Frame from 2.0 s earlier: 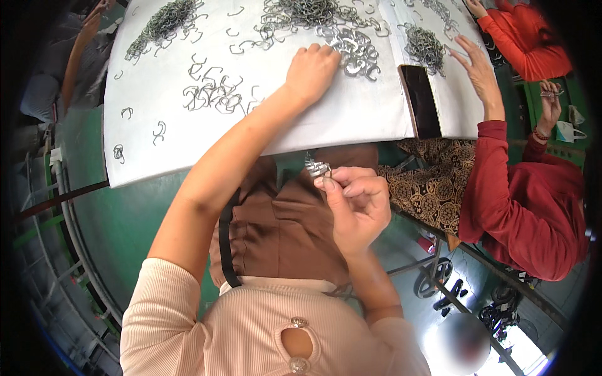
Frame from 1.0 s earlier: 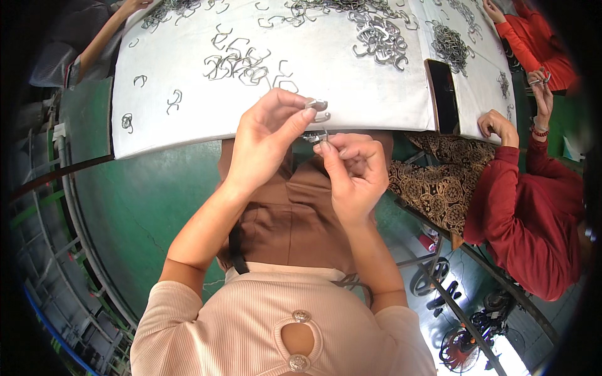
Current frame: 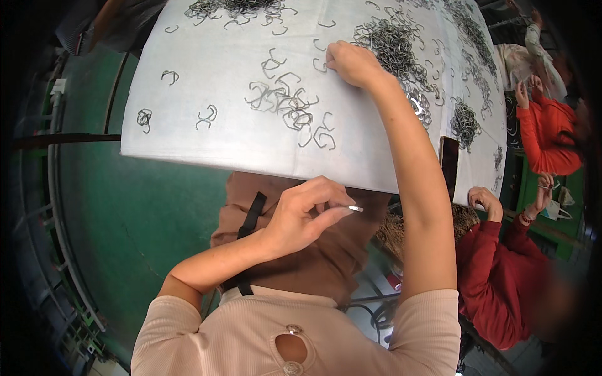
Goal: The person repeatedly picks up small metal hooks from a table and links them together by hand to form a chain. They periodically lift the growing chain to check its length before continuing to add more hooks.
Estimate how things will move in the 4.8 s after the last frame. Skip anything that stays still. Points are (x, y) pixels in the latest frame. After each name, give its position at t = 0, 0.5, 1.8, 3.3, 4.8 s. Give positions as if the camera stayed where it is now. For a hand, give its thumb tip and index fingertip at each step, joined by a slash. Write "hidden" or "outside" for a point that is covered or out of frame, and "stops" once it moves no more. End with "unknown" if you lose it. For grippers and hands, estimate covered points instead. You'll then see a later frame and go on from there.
long chain of metal hooks: (346, 208) (358, 208) (378, 215) (345, 223) (338, 214)
thin wire hook: (321, 65) (390, 228) hidden hidden hidden
left hand: (344, 213)/(347, 203) (352, 212)/(354, 203) (395, 122)/(391, 114) (335, 228)/(342, 220) (332, 219)/(339, 209)
right hand: (330, 63)/(334, 59) (387, 223)/(405, 220) (373, 232)/(387, 238) (377, 187)/(381, 185) (376, 130)/(381, 125)

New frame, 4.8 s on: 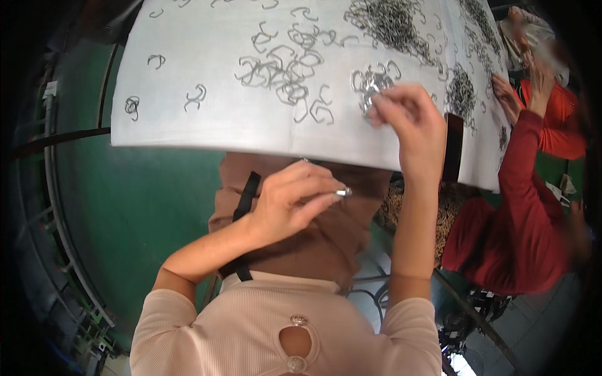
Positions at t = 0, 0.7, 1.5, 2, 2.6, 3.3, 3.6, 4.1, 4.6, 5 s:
long chain of metal hooks: (339, 192) (369, 206) (373, 194) (363, 198) (350, 203) (304, 185) (338, 216) (350, 213) (369, 219) (416, 210)
thin wire hook: (369, 108) (381, 213) hidden hidden hidden hidden hidden hidden hidden hidden
shiny flat metal hook: (437, 106) (437, 106) (420, 149) (394, 198) (362, 210) (345, 223) (340, 221) (353, 224) (401, 237) (485, 246)
thin wire hook: hidden hidden hidden hidden hidden (305, 111) (320, 112) (373, 215) (419, 249) hidden
left hand: (332, 197)/(340, 186) (352, 195)/(362, 187) (418, 98)/(414, 91) (368, 190)/(373, 180) (339, 207)/(350, 196) (330, 223)/(340, 213) (328, 218)/(337, 208) (335, 214)/(337, 203) (194, 177)/(198, 168) unknown
right hand: (378, 101)/(383, 96) (374, 220)/(390, 228) (370, 210)/(386, 218) (364, 206)/(378, 215) (341, 209)/(356, 214) (314, 108)/(320, 107) (322, 106)/(329, 106) (368, 225)/(385, 224) (421, 250)/(447, 260) (506, 273)/(515, 279)

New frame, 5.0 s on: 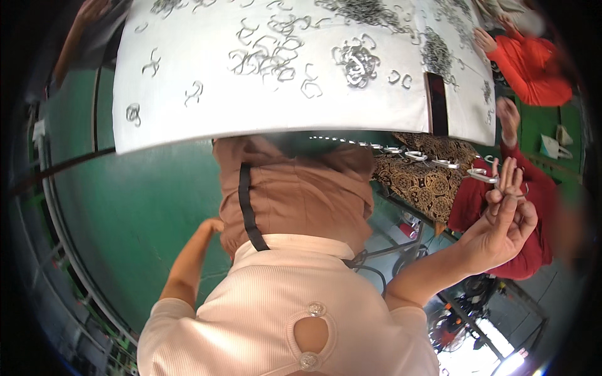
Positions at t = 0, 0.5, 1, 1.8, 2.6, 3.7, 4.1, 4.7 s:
long chain of metal hooks: (409, 154) (464, 162) (480, 224) outside outside (441, 364) (425, 344) (425, 344)
shiny flat metal hook: (482, 175) (534, 198) (539, 274) hidden hidden hidden hidden hidden
right hand: (508, 195)/(518, 201) (550, 227)/(556, 233) (550, 299)/(554, 295) outside outside unknown

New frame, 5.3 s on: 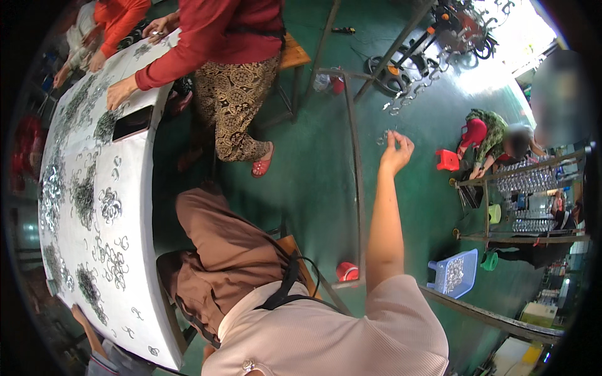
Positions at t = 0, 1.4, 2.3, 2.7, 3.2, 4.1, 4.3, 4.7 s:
short chain of metal hooks: (386, 137) (155, 215) (142, 262) (148, 272) (153, 286) (161, 290) (158, 285) (157, 280)
right hand: (389, 134)/(394, 136) (162, 214)/(157, 209) (154, 251)/(148, 246) (132, 238)/(126, 230) (111, 274)/(109, 272) (115, 300)/(111, 296) (106, 251)/(102, 247) (101, 239)/(101, 233)

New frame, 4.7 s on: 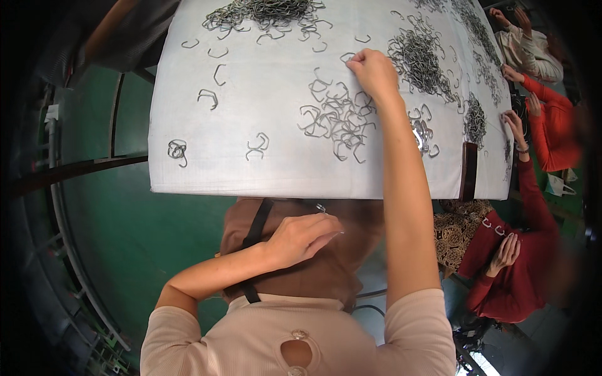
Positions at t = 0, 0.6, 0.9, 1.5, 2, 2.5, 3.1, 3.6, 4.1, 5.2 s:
short chain of metal hooks: (322, 209) (348, 223) (355, 225) (336, 222) (338, 219) (361, 218) (384, 222) (386, 226) (363, 223) (352, 211)
thin wire hook: (347, 58) (380, 189) (380, 207) hidden hidden hidden hidden hidden hidden hidden
thin wire hook: hidden hidden hidden hidden (357, 90) (381, 209) (395, 230) hidden hidden hidden
shiny flat metal hook: hidden hidden hidden hidden hidden (433, 149) (433, 149) (425, 145) (415, 139) (355, 212)
left hand: (331, 235)/(338, 229) (335, 222)/(345, 215) (342, 225)/(350, 218) (332, 227)/(338, 221) (335, 227)/(342, 220) (350, 218)/(357, 211) (379, 191)/(388, 180) (425, 147)/(425, 142) (408, 151)/(409, 144) (347, 215)/(350, 208)
right hand: (354, 62)/(360, 62) (387, 188)/(389, 177) (380, 207)/(385, 197) (299, 110)/(301, 103) (361, 95)/(362, 94) (384, 212)/(383, 209) (389, 234)/(393, 233) (386, 235)/(389, 235) (365, 233)/(367, 231) (389, 141)/(392, 136)

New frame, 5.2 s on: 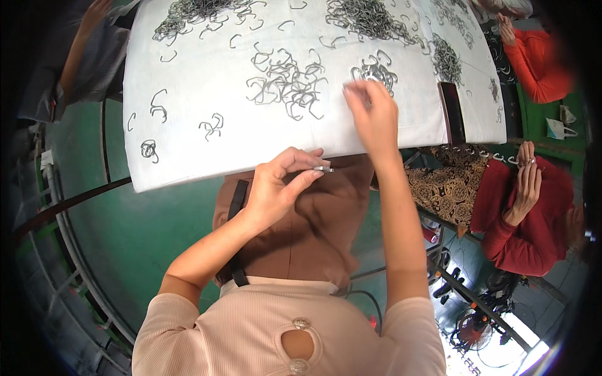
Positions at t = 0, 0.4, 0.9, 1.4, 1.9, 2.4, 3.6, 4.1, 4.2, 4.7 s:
short chain of metal hooks: (321, 169) (322, 174) (336, 178) (350, 179) (364, 174) (358, 178) (334, 181) (337, 180) (335, 180) (355, 188)
shiny flat metal hook: (325, 169) (326, 174) (339, 177) (349, 178) hidden hidden hidden hidden hidden hidden
thin wire hook: (326, 42) (338, 87) (357, 188) (364, 186) (383, 187) hidden hidden hidden hidden hidden
shiny flat metal hook: hidden hidden (389, 59) (389, 59) (389, 59) (380, 58) (341, 181) (342, 180) (340, 180) (358, 188)
thin wire hook: hidden hidden hidden hidden hidden hidden hidden (338, 77) (350, 100) (372, 183)
left hand: (316, 174)/(318, 166) (316, 179)/(318, 172) (329, 182)/(327, 173) (338, 184)/(335, 175) (357, 111)/(364, 101) (377, 52)/(381, 46) (326, 184)/(329, 175) (327, 184)/(329, 177) (327, 185)/(329, 178) (344, 192)/(348, 184)
right hand: (348, 92)/(352, 87) (325, 51)/(329, 48) (365, 187)/(377, 184) (365, 192)/(377, 200) (375, 192)/(389, 203) (361, 194)/(374, 203) (330, 79)/(328, 72) (344, 79)/(349, 70) (356, 104)/(365, 91) (368, 197)/(386, 192)

